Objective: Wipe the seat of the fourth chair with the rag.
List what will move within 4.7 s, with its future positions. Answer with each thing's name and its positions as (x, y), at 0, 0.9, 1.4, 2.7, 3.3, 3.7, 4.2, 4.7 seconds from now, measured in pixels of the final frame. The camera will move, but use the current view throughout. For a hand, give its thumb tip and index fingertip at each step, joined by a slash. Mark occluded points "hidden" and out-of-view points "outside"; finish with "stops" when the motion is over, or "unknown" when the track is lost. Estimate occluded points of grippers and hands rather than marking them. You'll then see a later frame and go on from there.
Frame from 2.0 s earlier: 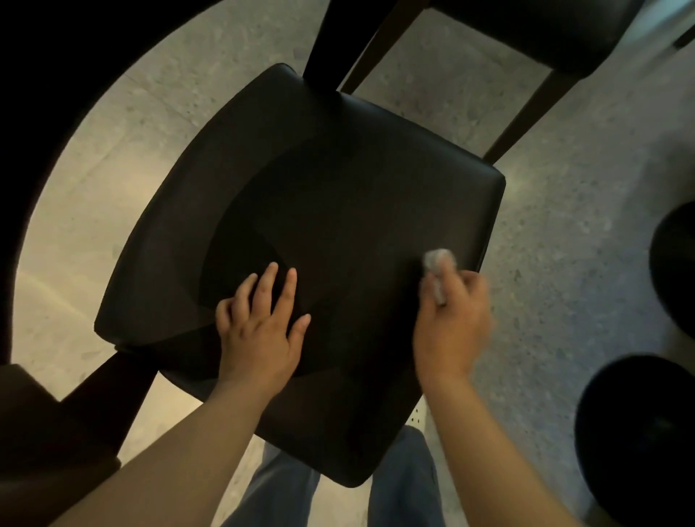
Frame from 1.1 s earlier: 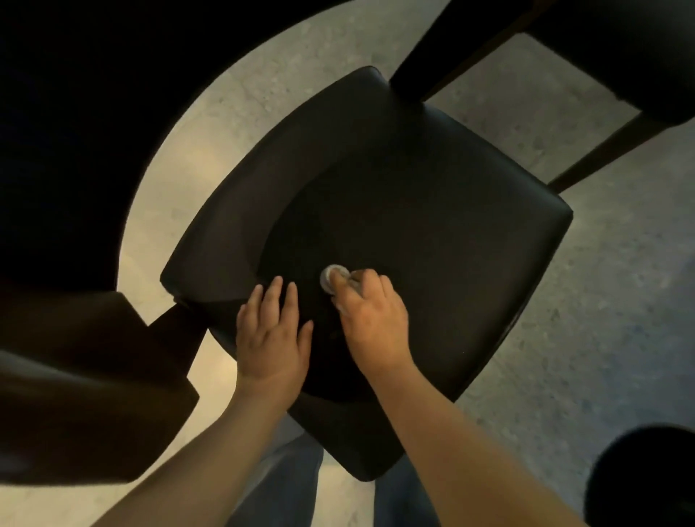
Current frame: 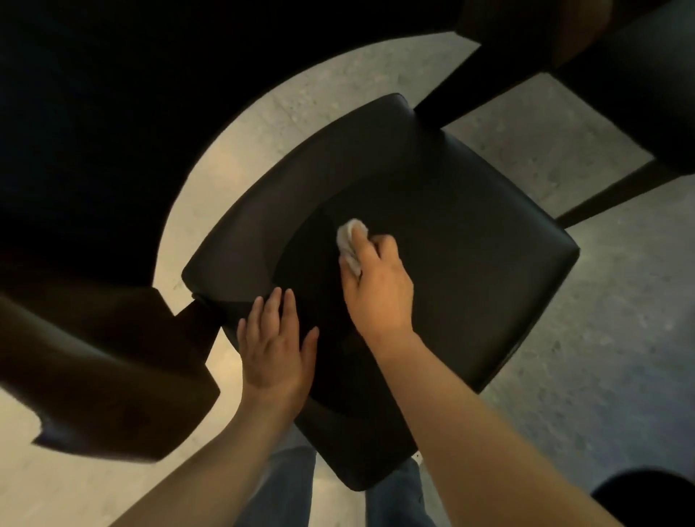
small crumpled grey rag: (352, 241) (438, 282) (538, 304) (451, 339) (594, 291) (576, 257) (572, 276) (545, 349)
left hand: (313, 327)/(288, 293) (368, 321)/(346, 283) (427, 330)/(407, 284) (386, 343)/(372, 298) (464, 315)/(456, 269) (461, 324)/(449, 269) (463, 322)/(454, 267) (461, 326)/(456, 270)
right hand: (345, 261)/(358, 219) (432, 305)/(442, 268) (531, 323)/(544, 293) (442, 365)/(457, 330) (597, 291)/(608, 271) (577, 262)/(582, 245) (579, 275)/(578, 260) (548, 349)/(556, 325)

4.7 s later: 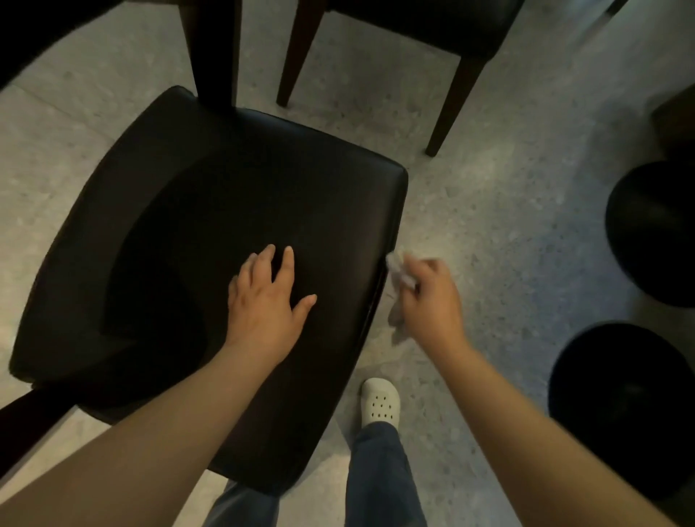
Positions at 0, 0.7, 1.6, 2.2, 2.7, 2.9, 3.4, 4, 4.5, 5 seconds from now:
small crumpled grey rag: (401, 277) (391, 262) (348, 279) (397, 211) (313, 231) (429, 266) (356, 331) (344, 399) (327, 412) (328, 384)
left hand: (312, 292)/(284, 240) (305, 336)/(287, 281) (266, 322)/(250, 277) (225, 304)/(209, 268) (199, 319)/(184, 285) (233, 322)/(220, 282) (282, 357)/(272, 309) (284, 359)/(273, 308) (275, 383)/(262, 327) (260, 444)/(235, 392)
right hand: (402, 276)/(402, 250) (393, 240)/(388, 245) (344, 281)/(347, 264) (398, 211)/(398, 210) (321, 251)/(313, 229) (439, 261)/(441, 244) (360, 329)/(353, 315) (338, 386)/(338, 392) (325, 420)/(322, 407) (326, 388)/(326, 369)

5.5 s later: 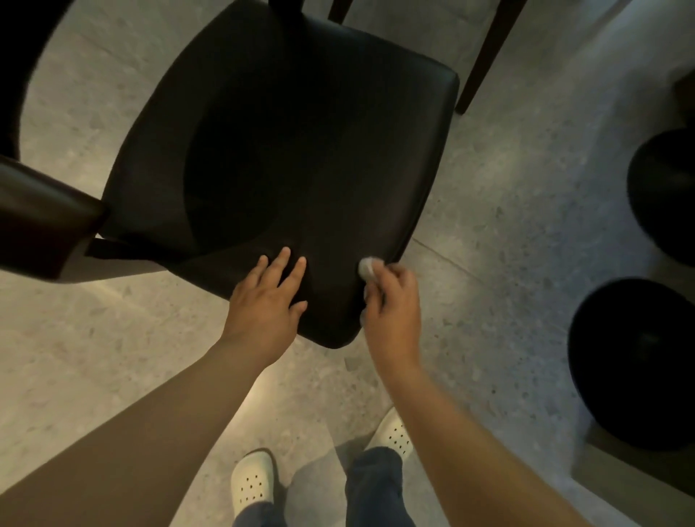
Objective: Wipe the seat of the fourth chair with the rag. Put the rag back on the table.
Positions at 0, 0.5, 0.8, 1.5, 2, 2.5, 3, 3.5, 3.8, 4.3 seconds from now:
small crumpled grey rag: (369, 272) (357, 298) (392, 303) (486, 240) (610, 434) hidden hidden hidden hidden outside
left hand: (305, 295)/(298, 250) (304, 292)/(300, 250) (309, 286)/(302, 249) (390, 243)/(381, 213) (380, 382)/(380, 298) unknown
right hand: (369, 277)/(371, 259) (358, 303)/(358, 284) (397, 299)/(388, 287) (486, 227)/(491, 202) (601, 403)/(640, 401) unknown

